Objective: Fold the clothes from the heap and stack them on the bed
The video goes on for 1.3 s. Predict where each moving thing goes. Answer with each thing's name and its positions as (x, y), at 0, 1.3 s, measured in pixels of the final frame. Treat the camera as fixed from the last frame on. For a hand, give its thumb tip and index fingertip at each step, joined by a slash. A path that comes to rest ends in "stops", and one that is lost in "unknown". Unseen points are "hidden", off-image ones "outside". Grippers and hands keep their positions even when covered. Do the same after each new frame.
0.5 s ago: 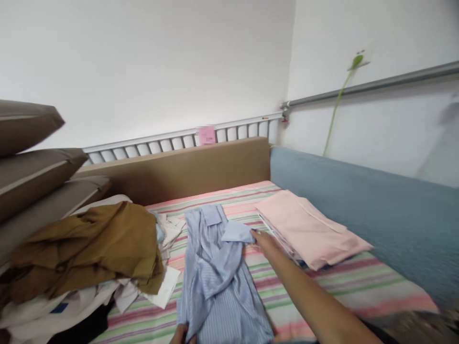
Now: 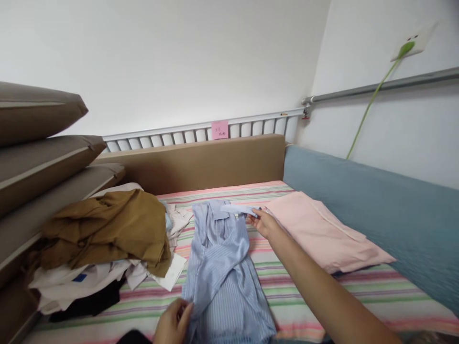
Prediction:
right hand: (250, 207)/(254, 208) (290, 316)/(270, 293)

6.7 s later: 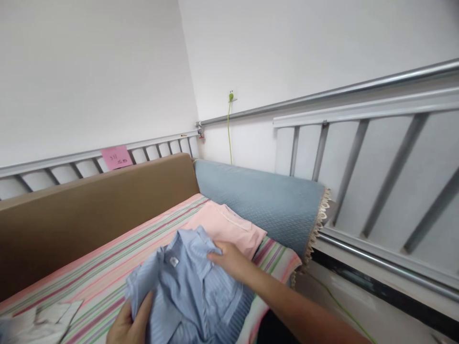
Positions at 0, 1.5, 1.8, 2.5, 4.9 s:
light blue striped shirt: (190, 291) (224, 232) (223, 232) (225, 234) (233, 230)
left hand: (151, 297)/(149, 289) outside unknown
right hand: (208, 256)/(200, 249) (230, 261)/(222, 246) (238, 254)/(222, 250) (240, 273)/(220, 266) (196, 234)/(193, 231)

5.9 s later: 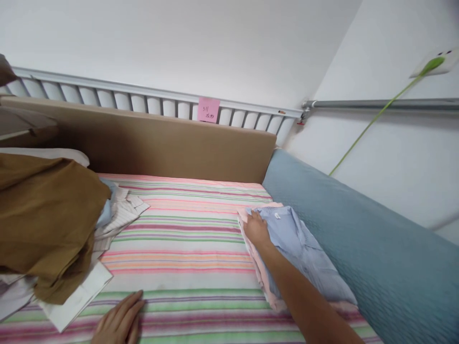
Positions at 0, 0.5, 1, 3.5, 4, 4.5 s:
light blue striped shirt: (303, 253) (295, 248) (285, 264) stops
mustard brown blouse: (49, 220) (49, 220) (49, 220) (49, 220) (49, 220) (30, 216)
left hand: (141, 322)/(145, 301) (141, 325)/(145, 302) (142, 322)/(145, 301) (128, 327)/(144, 308) (43, 305)/(59, 276) outside
right hand: (246, 221)/(246, 216) (256, 214)/(254, 215) (240, 228)/(246, 214) unknown

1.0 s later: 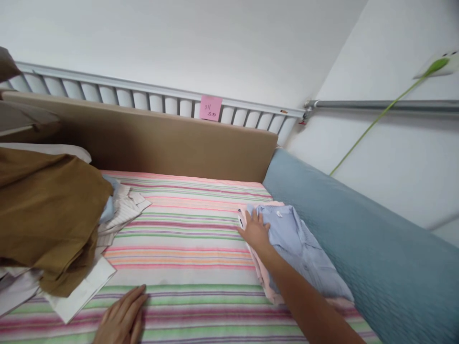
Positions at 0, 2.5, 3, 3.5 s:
mustard brown blouse: (49, 215) (49, 215) (49, 215) (36, 211)
left hand: (145, 315)/(148, 295) (133, 319)/(148, 301) (51, 296)/(65, 269) outside

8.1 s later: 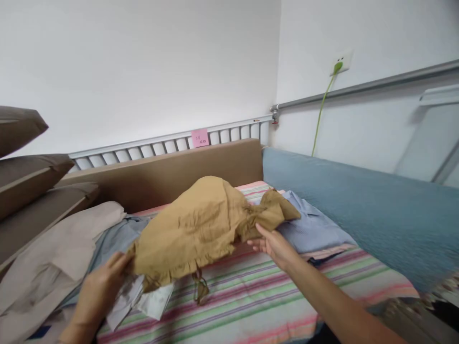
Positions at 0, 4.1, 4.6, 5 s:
mustard brown blouse: (204, 225) (206, 288) (205, 294) (215, 305)
left hand: (130, 267)/(133, 257) outside outside outside

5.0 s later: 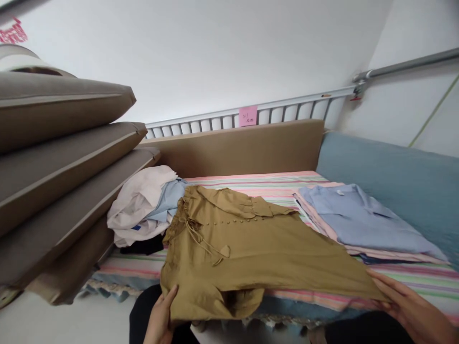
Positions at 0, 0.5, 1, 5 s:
mustard brown blouse: (247, 250) (234, 235) (229, 231) (215, 235)
left hand: (180, 286)/(179, 283) (177, 247)/(179, 243) (177, 240)/(174, 237) unknown
right hand: (371, 280)/(366, 273) (325, 226)/(320, 221) (303, 232)/(302, 224) (375, 271)/(368, 267)

